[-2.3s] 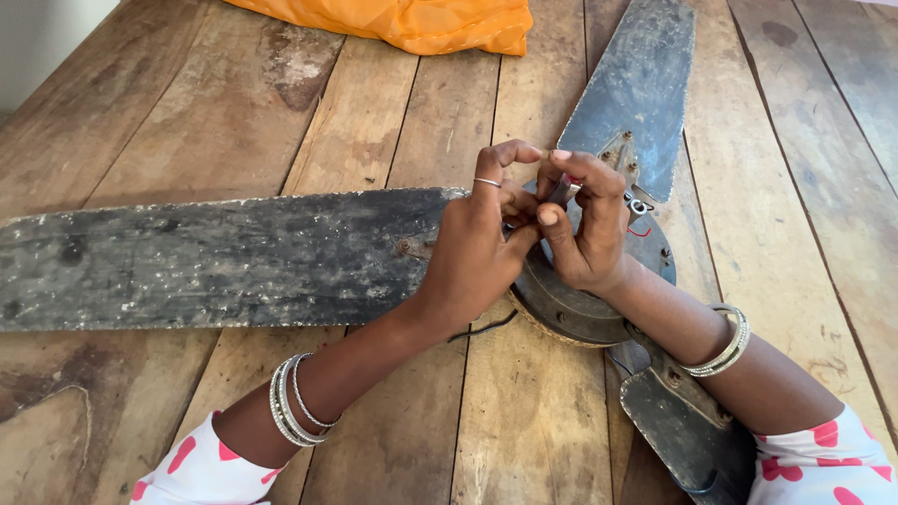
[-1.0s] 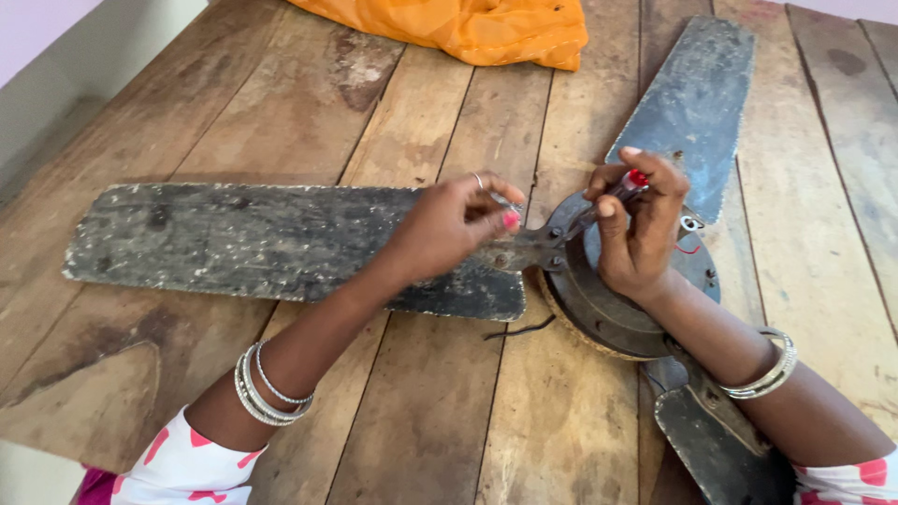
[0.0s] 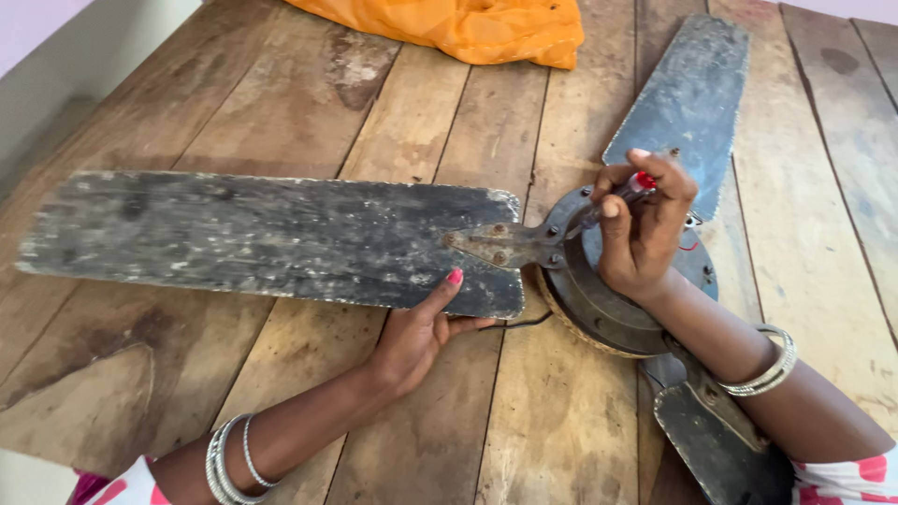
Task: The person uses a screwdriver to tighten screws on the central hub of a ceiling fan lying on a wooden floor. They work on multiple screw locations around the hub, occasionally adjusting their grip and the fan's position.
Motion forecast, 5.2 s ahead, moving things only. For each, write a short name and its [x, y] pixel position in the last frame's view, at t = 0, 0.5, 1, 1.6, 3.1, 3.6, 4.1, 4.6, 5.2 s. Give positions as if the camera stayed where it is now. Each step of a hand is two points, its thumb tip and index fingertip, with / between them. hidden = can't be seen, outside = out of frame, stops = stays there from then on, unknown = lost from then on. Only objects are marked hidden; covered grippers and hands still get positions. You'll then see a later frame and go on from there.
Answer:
red-capped screwdriver: [615, 203] [613, 207] [606, 205] [602, 227] [595, 200] [593, 207] [591, 204] [598, 196] [595, 203]
left hand: [458, 271]/[471, 298] [464, 284]/[482, 290] [463, 285]/[479, 295] [462, 286]/[477, 291] [453, 289]/[470, 286] [455, 285]/[469, 285] stops
right hand: [607, 198]/[642, 159] [607, 204]/[635, 167] [584, 209]/[629, 163] [603, 228]/[625, 195] [607, 187]/[620, 164] [560, 214]/[611, 181] [594, 202]/[612, 166] [606, 196]/[622, 159] [573, 191]/[610, 171]

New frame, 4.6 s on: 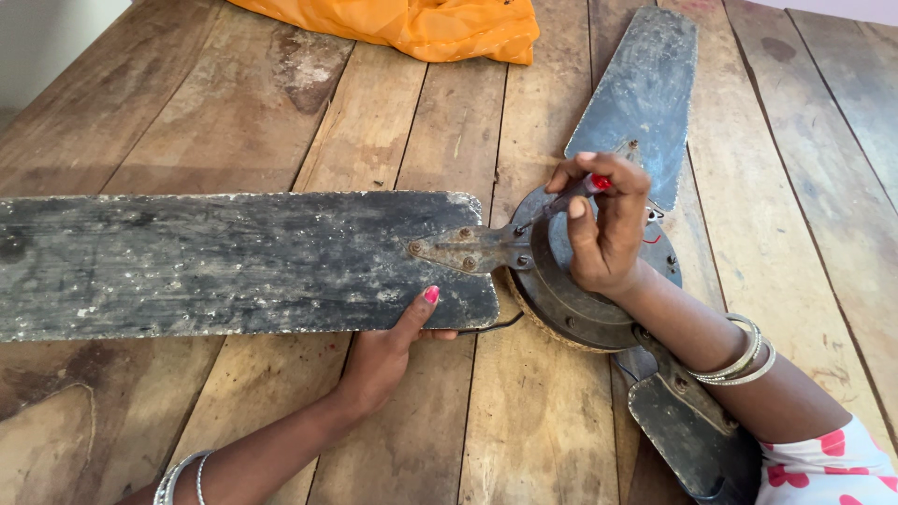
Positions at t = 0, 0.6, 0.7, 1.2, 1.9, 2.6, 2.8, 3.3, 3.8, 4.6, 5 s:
right hand: [576, 197]/[590, 159] [544, 191]/[579, 171] [553, 193]/[593, 160] [569, 196]/[597, 175] [557, 205]/[585, 169] [572, 201]/[584, 169] [558, 195]/[589, 152] [551, 197]/[602, 161] [557, 198]/[598, 165] [571, 196]/[592, 152] [575, 217]/[598, 172]

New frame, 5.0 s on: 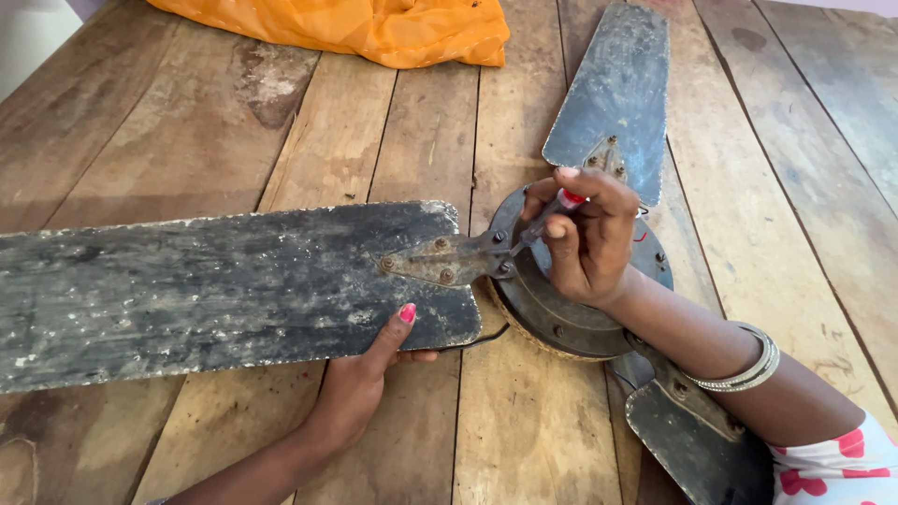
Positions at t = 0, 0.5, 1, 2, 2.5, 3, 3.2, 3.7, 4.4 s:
red-capped screwdriver: [544, 220] [546, 222] [535, 206] [541, 192] [531, 229] [537, 209] [527, 228] [547, 189] [544, 180]
right hand: [553, 228]/[574, 179] [553, 223]/[566, 179] [522, 215]/[556, 150] [532, 201]/[557, 125] [501, 242]/[541, 180] [521, 220]/[550, 146] [513, 239]/[541, 183] [526, 198]/[579, 131] [518, 184]/[575, 119]

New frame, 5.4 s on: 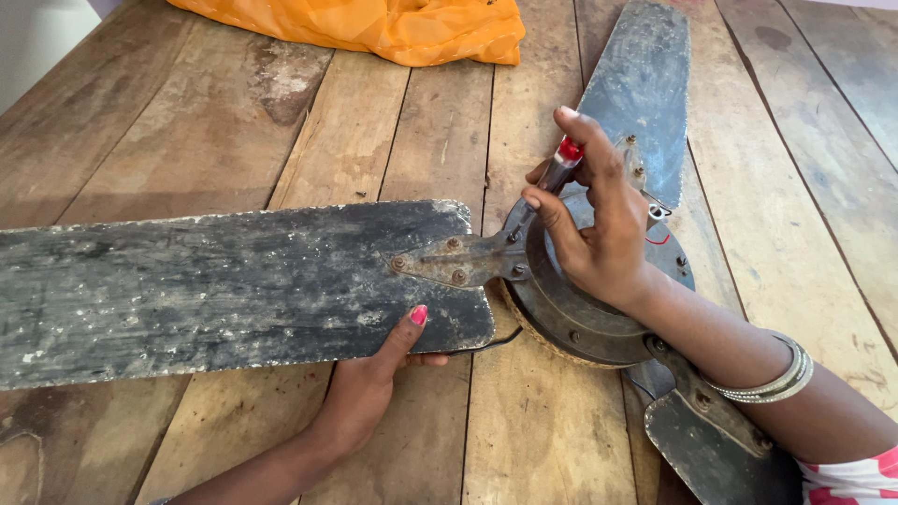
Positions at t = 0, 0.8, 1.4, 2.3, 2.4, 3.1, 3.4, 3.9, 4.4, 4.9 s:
red-capped screwdriver: [549, 181] [556, 190] [557, 185] [565, 187] [567, 186] [557, 182] [560, 170] [541, 174] [550, 184] [593, 184]
left hand: [417, 313]/[433, 309] [415, 314]/[430, 307] [417, 314]/[434, 310] [415, 314]/[430, 305] [414, 314]/[430, 307] [414, 319]/[429, 312] [416, 315]/[433, 314] [453, 350]/[470, 389] [514, 331]/[522, 321] [584, 230]/[586, 145]
right hand: [524, 191]/[575, 117] [529, 193]/[581, 130] [530, 186]/[582, 126] [538, 189]/[593, 130] [538, 189]/[596, 131] [528, 187]/[580, 117] [529, 178]/[574, 106] [522, 188]/[540, 114] [551, 182]/[552, 127] [606, 181]/[614, 127]

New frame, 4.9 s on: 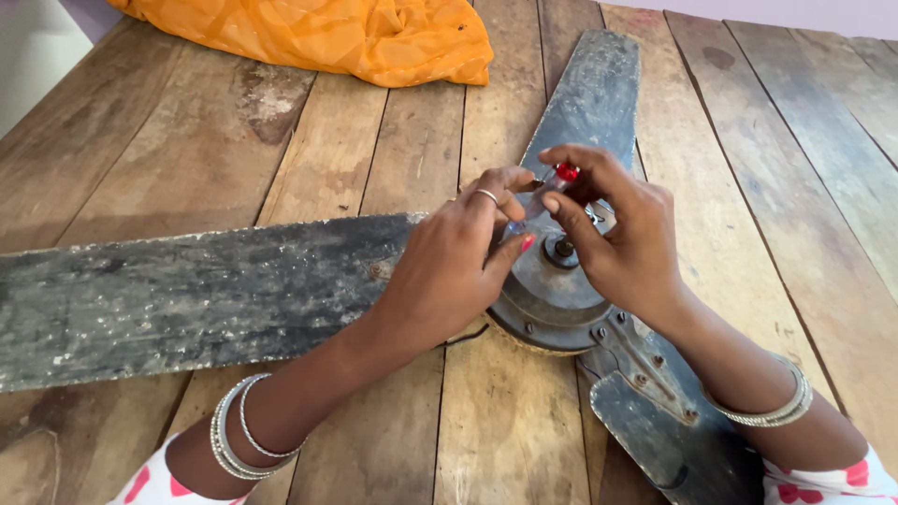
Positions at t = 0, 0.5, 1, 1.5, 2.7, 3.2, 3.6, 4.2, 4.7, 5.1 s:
red-capped screwdriver: [536, 201] [525, 216] [522, 220] [525, 227] [530, 227] [525, 227] [529, 227] [570, 265] [575, 277] [576, 279]
left hand: [528, 240]/[526, 170] [518, 247]/[520, 154] [508, 240]/[524, 153] [521, 248]/[526, 158] [521, 246]/[522, 142] [519, 242]/[528, 151] [533, 246]/[540, 143] [564, 294]/[574, 186] [567, 298]/[584, 198] [564, 302]/[582, 204]
right hand: [546, 199]/[550, 155] [539, 216]/[527, 177] [535, 220]/[523, 179] [532, 227]/[539, 195] [534, 236]/[540, 209] [534, 232]/[533, 197] [534, 235]/[540, 201] [572, 284]/[580, 238] [578, 294]/[586, 251] [580, 298]/[587, 253]

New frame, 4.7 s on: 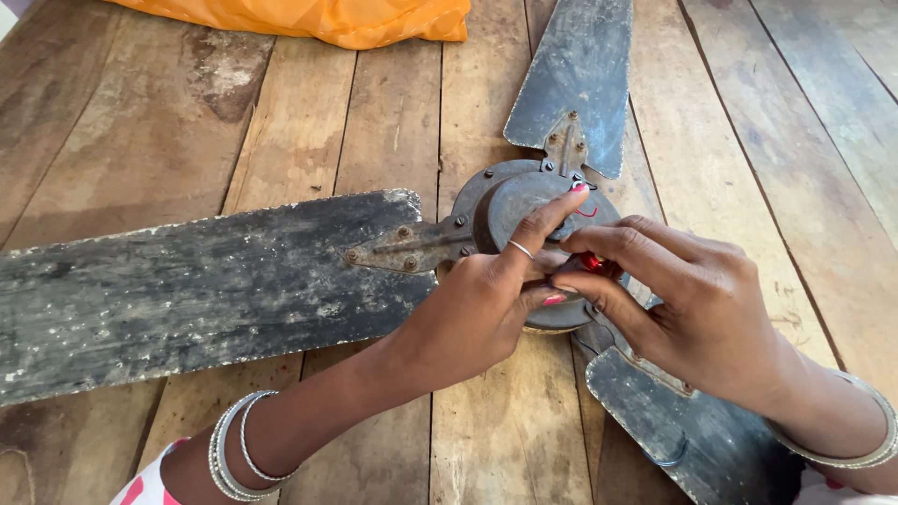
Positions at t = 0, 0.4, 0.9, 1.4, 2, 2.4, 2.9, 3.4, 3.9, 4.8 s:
red-capped screwdriver: [564, 271] [565, 272] [564, 278] [557, 285] [560, 279] [569, 284] [563, 286] [567, 277] [675, 263] [675, 261]
left hand: [556, 292]/[572, 181] [553, 295]/[571, 187] [563, 298]/[563, 177] [576, 312]/[564, 179] [576, 306]/[567, 181] [561, 303]/[572, 187] [575, 313]/[571, 189] [570, 305]/[575, 198] [668, 295]/[685, 180] [638, 280]/[686, 186]
right hand: [568, 290]/[576, 242] [570, 294]/[577, 245] [568, 297]/[560, 238] [571, 302]/[563, 264] [580, 295]/[587, 259] [564, 304]/[589, 276] [570, 313]/[560, 268] [566, 302]/[565, 271] [663, 284]/[673, 257] [637, 272]/[673, 246]

